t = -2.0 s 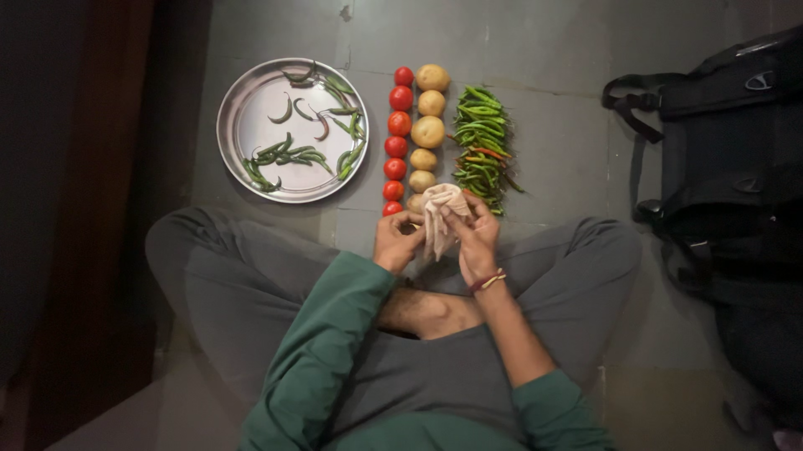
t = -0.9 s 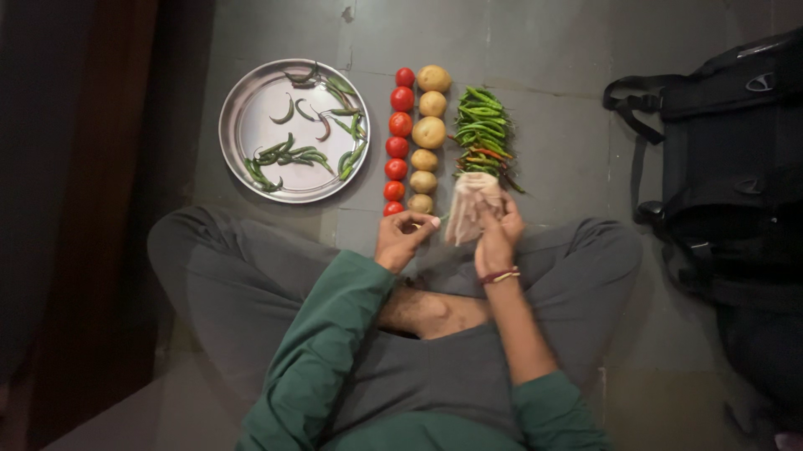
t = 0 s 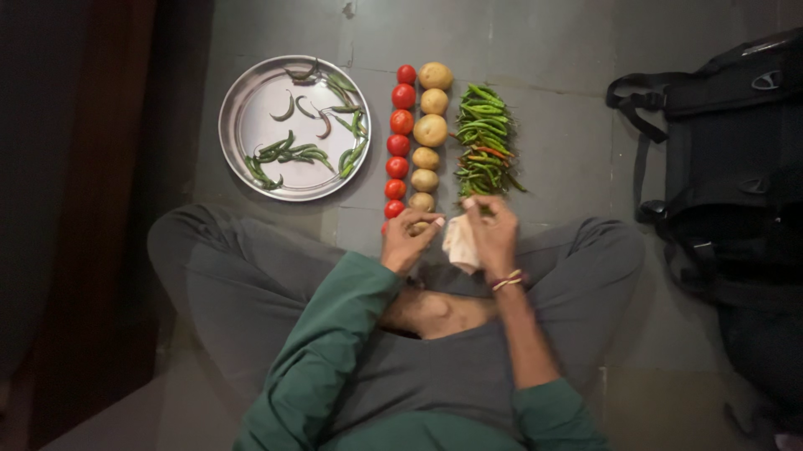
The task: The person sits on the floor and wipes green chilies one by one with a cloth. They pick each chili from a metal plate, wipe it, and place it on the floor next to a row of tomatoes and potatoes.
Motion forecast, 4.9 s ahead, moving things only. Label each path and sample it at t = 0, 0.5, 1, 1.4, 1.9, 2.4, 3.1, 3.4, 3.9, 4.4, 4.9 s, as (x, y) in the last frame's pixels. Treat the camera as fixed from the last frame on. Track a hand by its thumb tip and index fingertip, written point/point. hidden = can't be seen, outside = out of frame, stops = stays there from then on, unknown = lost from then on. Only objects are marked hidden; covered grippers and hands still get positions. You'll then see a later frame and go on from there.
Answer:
beige cloth: (462, 243) (496, 237) (521, 220) (489, 264) (487, 250) (483, 230) (458, 211) (440, 209) (451, 213) (479, 199) (432, 206)
light green chili: (355, 153) (355, 153) (355, 153) (355, 151) (322, 124) (358, 167) (440, 201) (450, 195) (452, 206) (454, 215) (449, 196)
left hand: (437, 221)/(437, 217) (437, 223)/(437, 223) (404, 203)/(406, 205) (350, 160)/(341, 157) (330, 127)/(323, 128) (356, 154)/(367, 158) (428, 208)/(435, 201) (433, 211)/(438, 211) (443, 221)/(446, 220) (442, 219)/(446, 222) (431, 211)/(436, 214)
right hand: (468, 201)/(468, 199) (484, 199)/(491, 196) (552, 183)/(524, 184) (521, 235)/(479, 224) (514, 241)/(492, 225) (511, 226)/(487, 210) (482, 206)/(447, 200) (455, 215)/(435, 215) (454, 221)/(454, 204) (485, 212)/(492, 196) (439, 224)/(434, 215)

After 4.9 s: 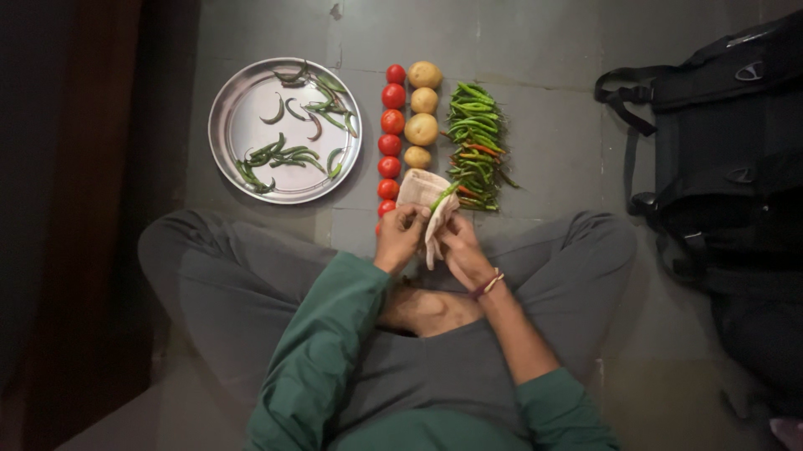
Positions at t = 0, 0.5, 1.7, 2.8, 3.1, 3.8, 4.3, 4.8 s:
beige cloth: (428, 205) (448, 205) (445, 192) (446, 196) (437, 206) (468, 194) (446, 196) (442, 207)
left hand: (427, 211)/(431, 214) (434, 219)/(437, 218) (429, 211)/(432, 213) (424, 209)/(430, 212) (428, 220)/(434, 210) (439, 222)/(438, 218) (431, 217)/(431, 205) (427, 225)/(427, 210)
right hand: (435, 223)/(430, 214) (447, 207)/(445, 201) (447, 209)/(436, 200) (456, 202)/(440, 201) (439, 215)/(437, 206) (470, 199)/(474, 196) (447, 209)/(436, 203) (443, 212)/(444, 197)

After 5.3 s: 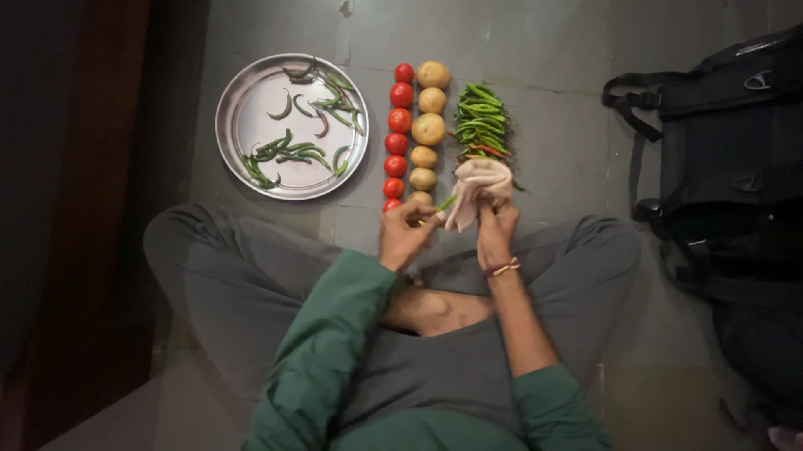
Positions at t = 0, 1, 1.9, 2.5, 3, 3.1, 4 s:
beige cloth: (478, 188) (447, 199) (439, 192) (472, 189) (444, 187) stops
light green chili: (448, 202) hidden (442, 180) (445, 184) (447, 188) (447, 187) (445, 177)
left hand: (440, 215)/(437, 213) (440, 216)/(433, 216) (431, 210)/(433, 200) (445, 215)/(445, 208) (434, 202)/(428, 198) (430, 203)/(427, 201) (428, 204)/(425, 194)
right hand: (480, 191)/(476, 190) (445, 200)/(447, 189) (441, 211)/(440, 195) (468, 191)/(469, 194) (447, 203)/(439, 194) (439, 206)/(441, 195) (440, 202)/(440, 190)

